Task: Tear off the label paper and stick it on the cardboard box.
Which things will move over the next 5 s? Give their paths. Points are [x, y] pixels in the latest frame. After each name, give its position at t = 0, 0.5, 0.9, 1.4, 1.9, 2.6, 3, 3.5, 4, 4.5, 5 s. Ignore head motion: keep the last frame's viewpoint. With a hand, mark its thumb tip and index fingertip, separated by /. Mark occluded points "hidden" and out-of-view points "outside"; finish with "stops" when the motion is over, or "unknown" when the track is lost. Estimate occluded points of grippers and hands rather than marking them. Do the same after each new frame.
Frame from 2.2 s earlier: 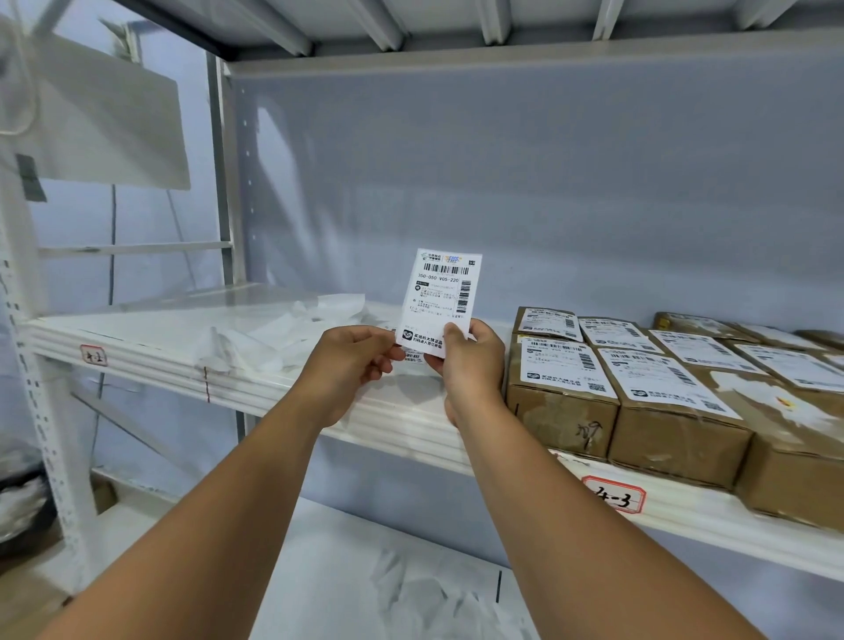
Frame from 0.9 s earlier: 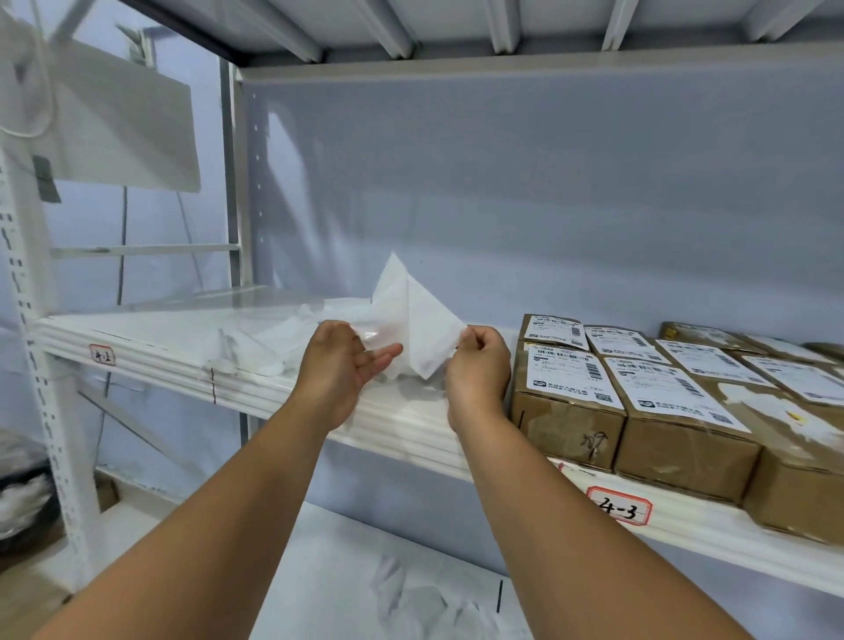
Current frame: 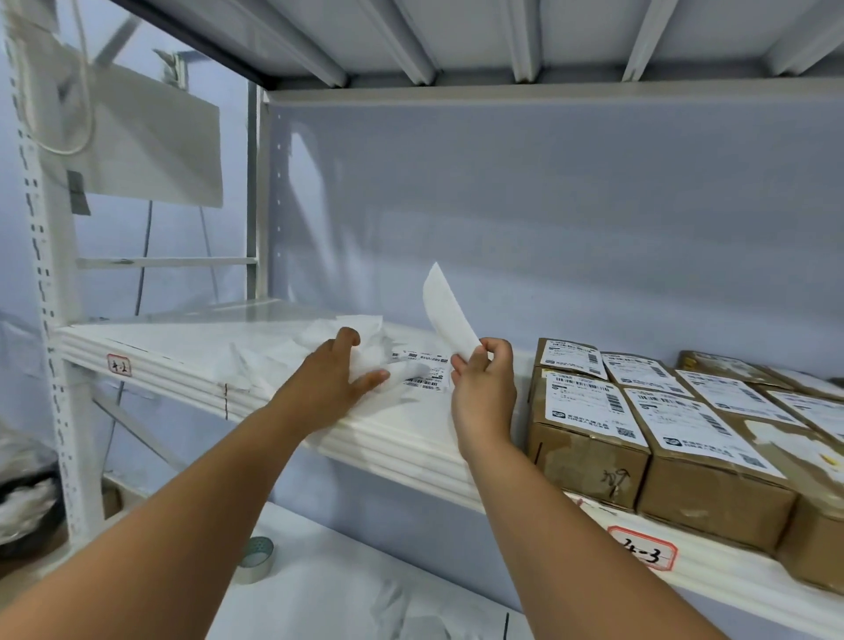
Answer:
white printed shipping label: [450, 313] [441, 314] [434, 317] [413, 313] [574, 278] outside [842, 452] [820, 454] [820, 460] outside outside
translucent label backing paper: [369, 359] [343, 335] [341, 330] stops
cardboard box with torn label residue: [811, 504] [811, 504] [811, 504] [811, 504] [811, 504] [808, 505] [817, 513] [820, 513] [825, 516] [832, 518] [840, 520]
left hand: [381, 371]/[356, 349] [356, 348]/[347, 311] [358, 335]/[357, 329] [400, 337]/[407, 314] [534, 299]/[544, 278] outside/[806, 421] outside/[785, 370] outside/[779, 380] outside/[792, 407] outside/[808, 459] outside/[799, 462]
right hand: [481, 348]/[468, 345] [475, 344]/[463, 345] [468, 343]/[456, 347] [409, 356]/[418, 346] [589, 299]/[587, 287] outside outside outside outside outside outside

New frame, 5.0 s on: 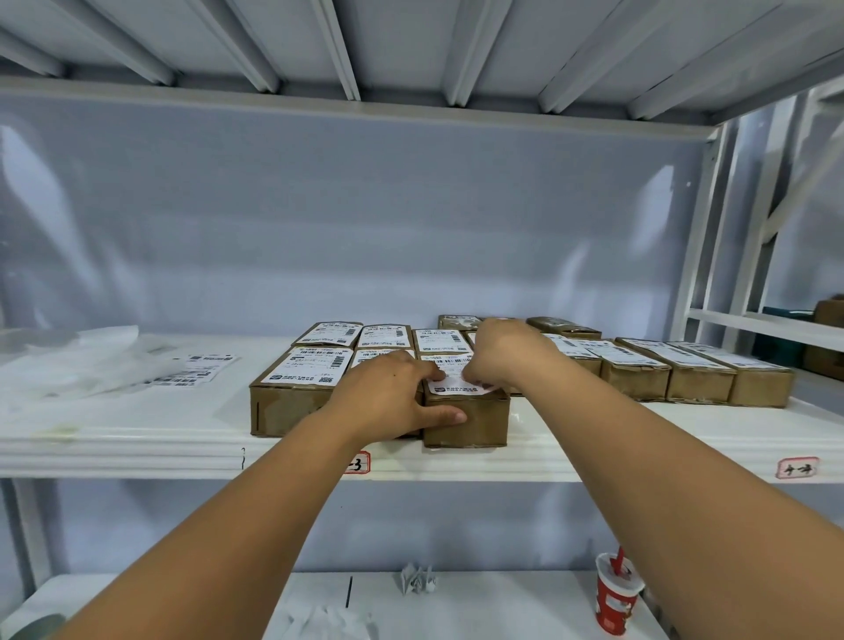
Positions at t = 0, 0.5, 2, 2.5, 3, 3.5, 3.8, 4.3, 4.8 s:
cardboard box with yellow and red sticker: [460, 322] [460, 322] [450, 322] [451, 322] [461, 295] [488, 310] [518, 328] [546, 373] [535, 402]
left hand: [466, 414]/[444, 373] [466, 412]/[447, 371] [447, 349]/[461, 360] [458, 381]/[462, 362] [464, 401]/[465, 359] [459, 384]/[460, 361] [463, 398]/[454, 365] [454, 389]/[450, 370] [455, 372]/[453, 371]
right hand: [477, 366]/[487, 356] [491, 353]/[467, 357] [434, 324]/[457, 325] [438, 328]/[457, 326] [444, 271]/[466, 280] [481, 285]/[499, 283] [522, 305]/[534, 307] [553, 352]/[561, 352] [510, 389]/[524, 379]

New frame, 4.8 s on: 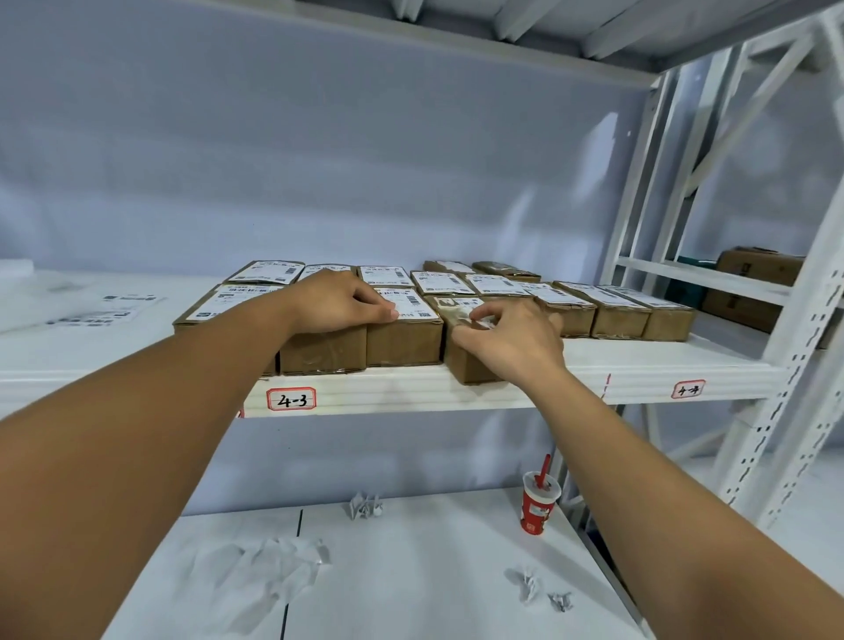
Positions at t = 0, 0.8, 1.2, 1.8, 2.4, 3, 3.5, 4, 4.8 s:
cardboard box with yellow and red sticker: [477, 339] [471, 337] [468, 316] stops
white printed shipping label: [96, 314] [96, 314] [96, 314] [105, 308] [114, 302] [140, 272] [128, 253] [146, 292] [161, 295]
left hand: [402, 308]/[399, 309] [398, 318]/[398, 301] [355, 244]/[360, 240] [75, 316]/[78, 302] [62, 307]/[65, 293] [99, 309]/[111, 289] [78, 294]/[82, 269] [71, 302]/[78, 298] [69, 297]/[79, 303]
right hand: [454, 324]/[468, 316] [438, 311]/[465, 310] [385, 252]/[379, 249] [21, 311]/[10, 313] [100, 315]/[110, 299] [107, 293]/[91, 309] [117, 295]/[84, 272] [84, 309]/[65, 309] [82, 303]/[64, 315]

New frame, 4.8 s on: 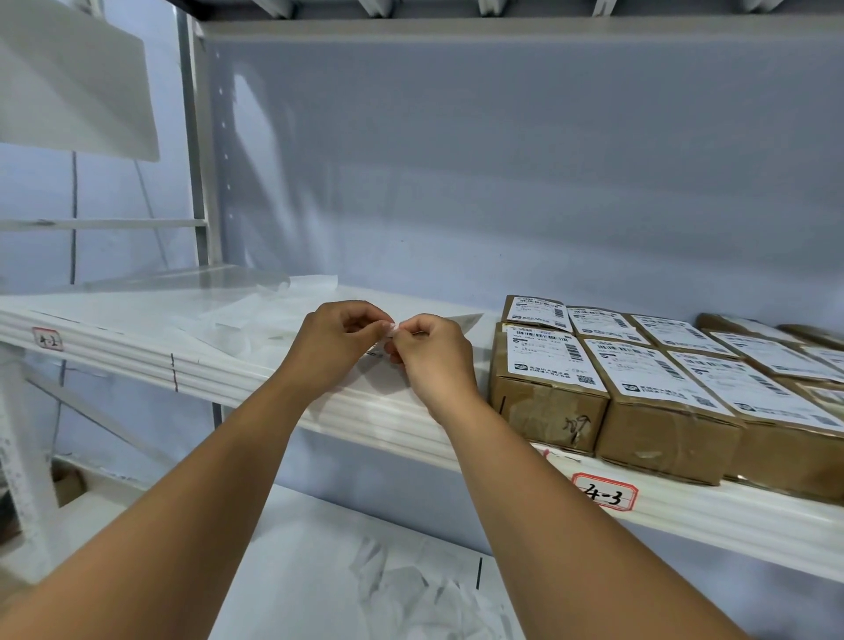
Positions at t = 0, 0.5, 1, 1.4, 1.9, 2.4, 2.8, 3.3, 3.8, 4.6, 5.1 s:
white printed shipping label: [442, 326] [368, 286] [327, 300] [292, 257] [276, 263] [311, 255] [297, 268] [307, 263] [318, 265] [458, 327] [778, 334]
translucent label backing paper: hidden [410, 322] [435, 299] [457, 275] [353, 281] [342, 309] [360, 294] [417, 345] [417, 345] hidden hidden
left hand: [386, 323]/[394, 330] [299, 291]/[312, 294] [256, 301]/[264, 293] [245, 310]/[241, 296] [250, 297]/[264, 287] [256, 299]/[273, 289] [254, 299]/[266, 305] [256, 294]/[275, 300] [269, 276]/[276, 277] [436, 207]/[439, 201] [752, 269]/[730, 241]
right hand: [395, 330]/[384, 341] [453, 317]/[437, 318] [457, 312]/[468, 301] [415, 308]/[435, 299] [338, 325]/[323, 297] [315, 322]/[324, 330] [323, 308]/[342, 296] [345, 309]/[330, 319] [337, 282]/[331, 279] [509, 285]/[521, 250] [834, 278]/outside

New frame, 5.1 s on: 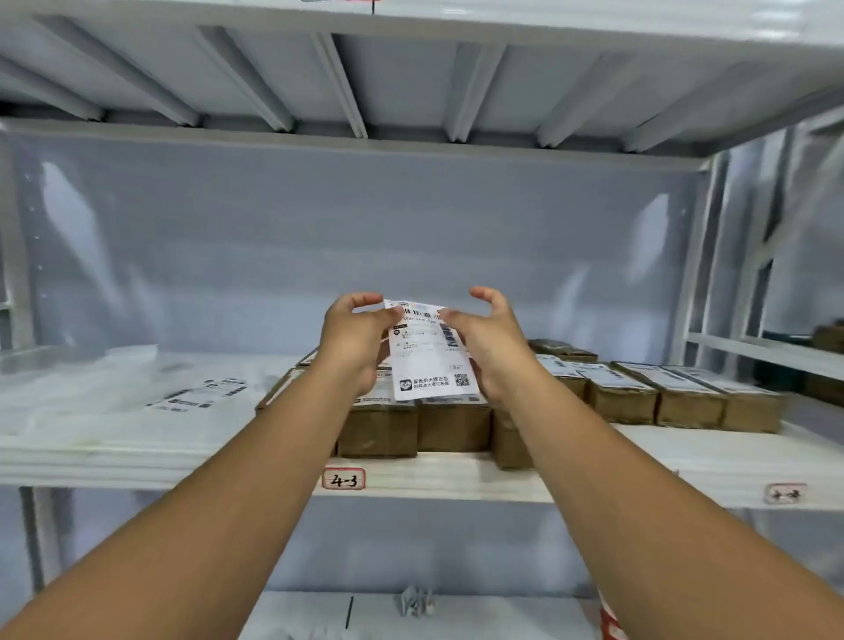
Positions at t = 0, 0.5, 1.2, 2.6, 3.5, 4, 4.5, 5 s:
cardboard box with yellow and red sticker: [512, 441] [512, 441] [531, 423] [530, 429] stops
white printed shipping label: [429, 350] [521, 377] [528, 365] [525, 394] [526, 392] [527, 395] [525, 403] [527, 403]
left hand: [399, 312]/[385, 297] [485, 329]/[474, 307] [531, 446]/[497, 343] [526, 440]/[521, 379] [527, 420]/[517, 390] [518, 409]/[514, 397] stops
right hand: [440, 313]/[463, 291] [534, 358]/[543, 343] [561, 364]/[558, 347] [540, 380]/[544, 368] [545, 377]/[544, 373] [538, 381]/[542, 368] [529, 396]/[523, 392] [534, 396]/[520, 382]

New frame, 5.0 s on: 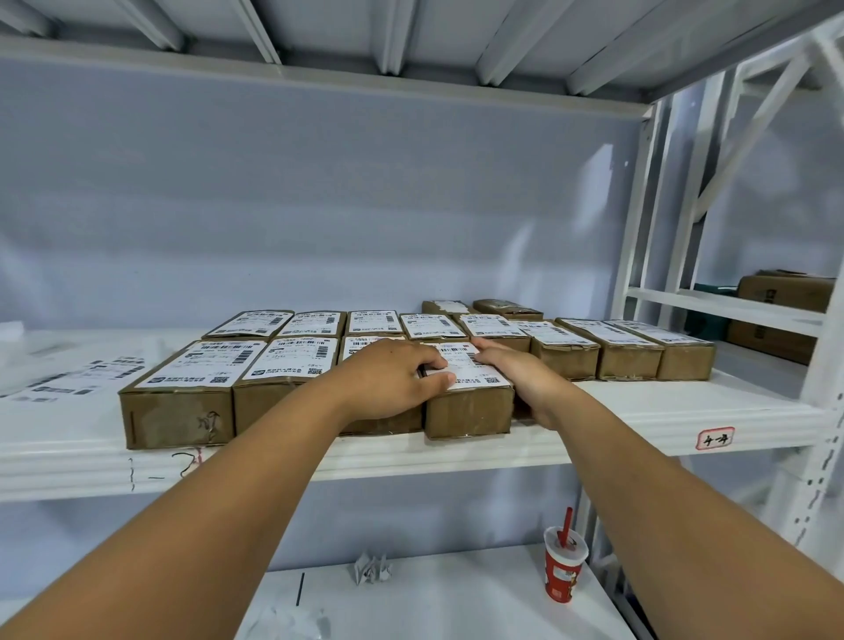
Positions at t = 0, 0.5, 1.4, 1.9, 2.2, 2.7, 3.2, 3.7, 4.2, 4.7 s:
cardboard box with white patch and handwriting: [446, 307] [446, 307] [446, 307] [446, 307] [438, 304] [435, 305] [440, 292] [448, 287] [454, 270] [471, 262]
left hand: [455, 370]/[452, 364] [465, 385]/[453, 363] [466, 380]/[452, 374] [444, 348]/[437, 342] [442, 347]/[436, 337] [445, 349]/[440, 337] [446, 349]/[440, 339] [447, 350]/[441, 339] [437, 342]/[440, 333] [461, 362]/[457, 336]
right hand: [474, 357]/[459, 343] [472, 357]/[463, 346] [466, 361]/[461, 350] [469, 306]/[464, 308] [446, 307]/[465, 308] [430, 318]/[452, 324] [431, 296]/[457, 298] [439, 285]/[473, 278] [458, 260]/[485, 259] [470, 251]/[497, 246]

